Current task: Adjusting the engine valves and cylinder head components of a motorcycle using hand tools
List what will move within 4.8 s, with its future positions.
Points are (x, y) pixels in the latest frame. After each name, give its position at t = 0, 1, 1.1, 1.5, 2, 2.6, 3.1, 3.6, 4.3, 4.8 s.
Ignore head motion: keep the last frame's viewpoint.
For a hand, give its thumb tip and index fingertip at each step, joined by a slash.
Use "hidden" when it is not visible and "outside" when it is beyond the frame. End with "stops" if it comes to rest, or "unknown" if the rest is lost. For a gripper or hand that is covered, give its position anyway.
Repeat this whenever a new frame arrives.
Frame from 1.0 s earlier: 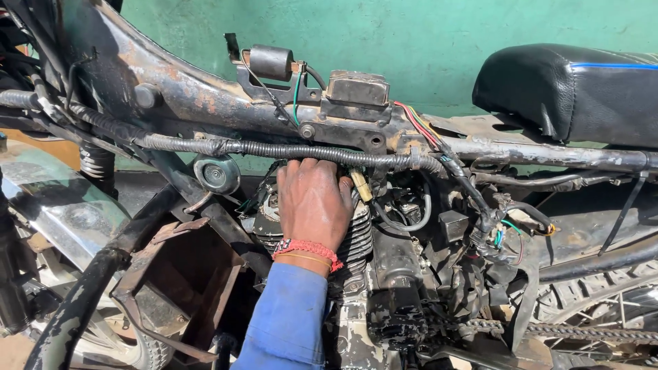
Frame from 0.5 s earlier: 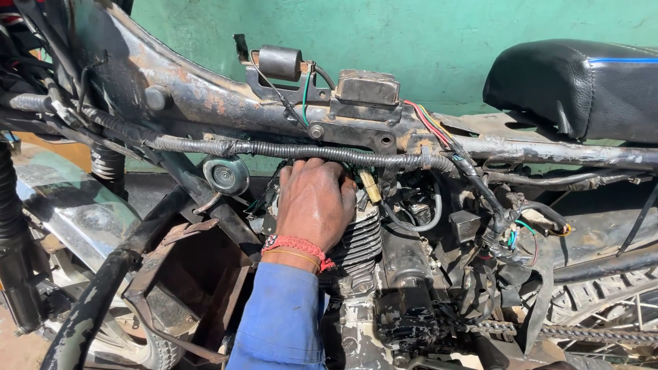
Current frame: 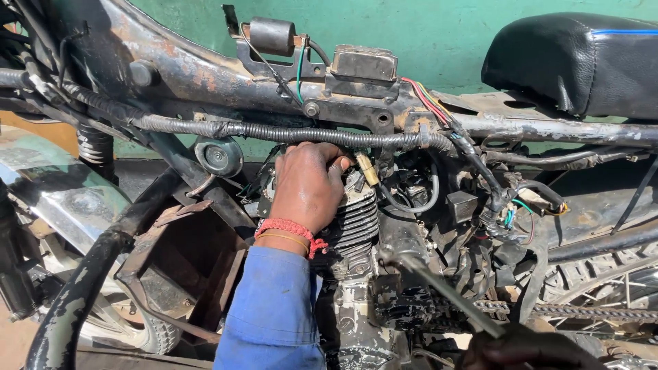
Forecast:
metal ring spanner: (458, 300) (286, 204) (296, 209) (368, 187) (288, 212) (335, 199) (405, 170) (348, 195) (397, 185) (349, 204)
left hand: (340, 162)/(341, 172) (319, 194)/(336, 177) (313, 195)/(334, 172) (318, 188)/(335, 163) (322, 178)/(338, 171) (318, 185)/(337, 159) (342, 177)/(342, 163) (330, 174)/(342, 168) (332, 180)/(342, 167) (332, 187)/(345, 175)
right hand: (509, 332)/(470, 331) (252, 237)/(236, 233) (265, 237)/(267, 239) (364, 194)/(357, 206) (248, 239)/(242, 244) (321, 225)/(320, 233) (420, 158)/(406, 177) (335, 201)/(334, 208) (403, 176)/(396, 193) (324, 218)/(319, 222)

